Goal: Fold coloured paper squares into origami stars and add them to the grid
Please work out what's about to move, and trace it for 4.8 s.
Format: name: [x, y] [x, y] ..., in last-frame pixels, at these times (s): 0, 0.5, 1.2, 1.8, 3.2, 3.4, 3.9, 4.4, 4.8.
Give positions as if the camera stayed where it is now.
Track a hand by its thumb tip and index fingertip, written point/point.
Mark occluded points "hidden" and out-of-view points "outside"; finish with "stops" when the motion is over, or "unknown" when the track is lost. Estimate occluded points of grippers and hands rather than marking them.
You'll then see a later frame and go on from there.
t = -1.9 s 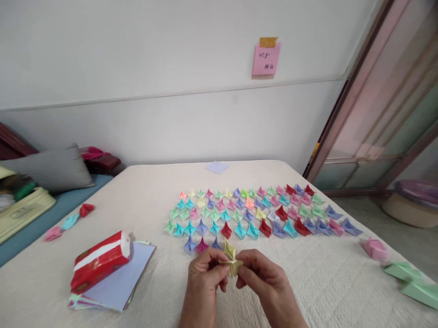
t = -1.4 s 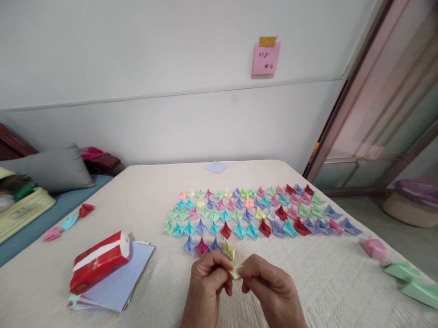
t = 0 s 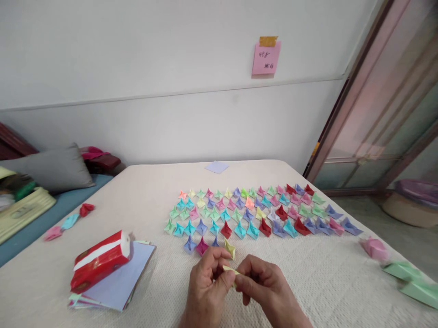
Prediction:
yellow origami star: [232, 273] [234, 279] [235, 266] [233, 258] [234, 259] [235, 258] [236, 259] [235, 260] [234, 266]
left hand: [233, 267]/[230, 257] [233, 260]/[233, 256] [236, 262]/[236, 287] [229, 255]/[227, 249] [218, 246]/[221, 242] [215, 243]/[219, 241] [224, 250]/[224, 242] [236, 259]/[232, 248] [227, 253]/[230, 257]
right hand: [233, 273]/[238, 288] [233, 273]/[241, 286] [241, 260]/[243, 264] [242, 260]/[242, 259] [250, 267]/[249, 258] [256, 268]/[250, 255] [249, 261]/[247, 255] [243, 267]/[242, 260] [241, 271]/[238, 268]

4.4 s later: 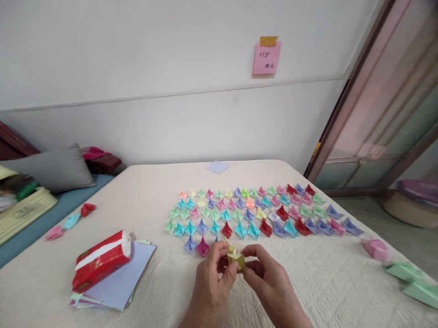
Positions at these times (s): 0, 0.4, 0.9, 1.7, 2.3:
left hand: [237, 259]/[233, 248] [227, 253]/[230, 257] [232, 258]/[237, 253] [227, 256]/[231, 248] [225, 257]/[231, 251]
right hand: [244, 267]/[243, 261] [242, 271]/[239, 268] [242, 272]/[228, 261] [239, 278]/[223, 260] [239, 274]/[237, 286]

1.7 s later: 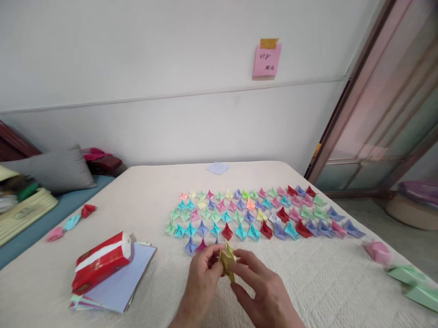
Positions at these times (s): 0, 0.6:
right hand: [240, 281]/[223, 262] [239, 276]/[237, 289]

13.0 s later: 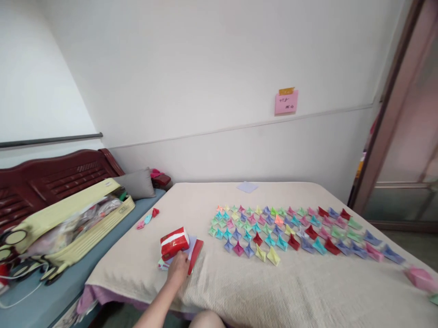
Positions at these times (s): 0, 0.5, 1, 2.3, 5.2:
lavender paper square: [186, 250] [186, 246] outside outside outside
left hand: [191, 258]/[189, 253] [190, 246]/[189, 245] outside outside outside

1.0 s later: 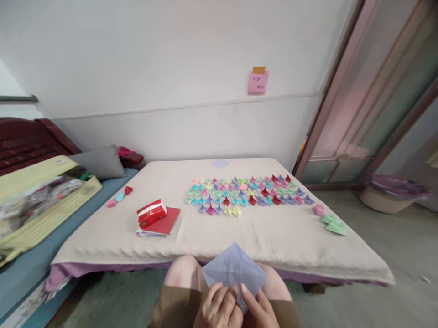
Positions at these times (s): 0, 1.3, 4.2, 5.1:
lavender paper square: [234, 272] outside outside outside
left hand: [230, 307]/[243, 305] [180, 309]/[218, 313] outside outside
right hand: [242, 284]/[235, 276] outside outside outside

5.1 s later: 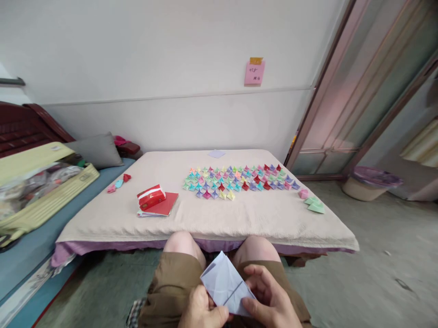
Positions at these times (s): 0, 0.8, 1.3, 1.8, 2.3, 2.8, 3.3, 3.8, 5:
lavender paper square: [227, 285] [239, 270] [242, 266] [227, 230] [230, 202] [228, 202] [224, 211] [225, 200] [225, 199]
left hand: [233, 307]/[232, 295] [221, 277]/[215, 256] [233, 291]/[232, 279] [222, 238]/[220, 235] [224, 203]/[227, 198] [217, 195]/[216, 190] [224, 203]/[228, 199] [212, 188]/[220, 194] [222, 202]/[219, 195]
right hand: [244, 298]/[245, 277] [239, 298]/[232, 266] unknown

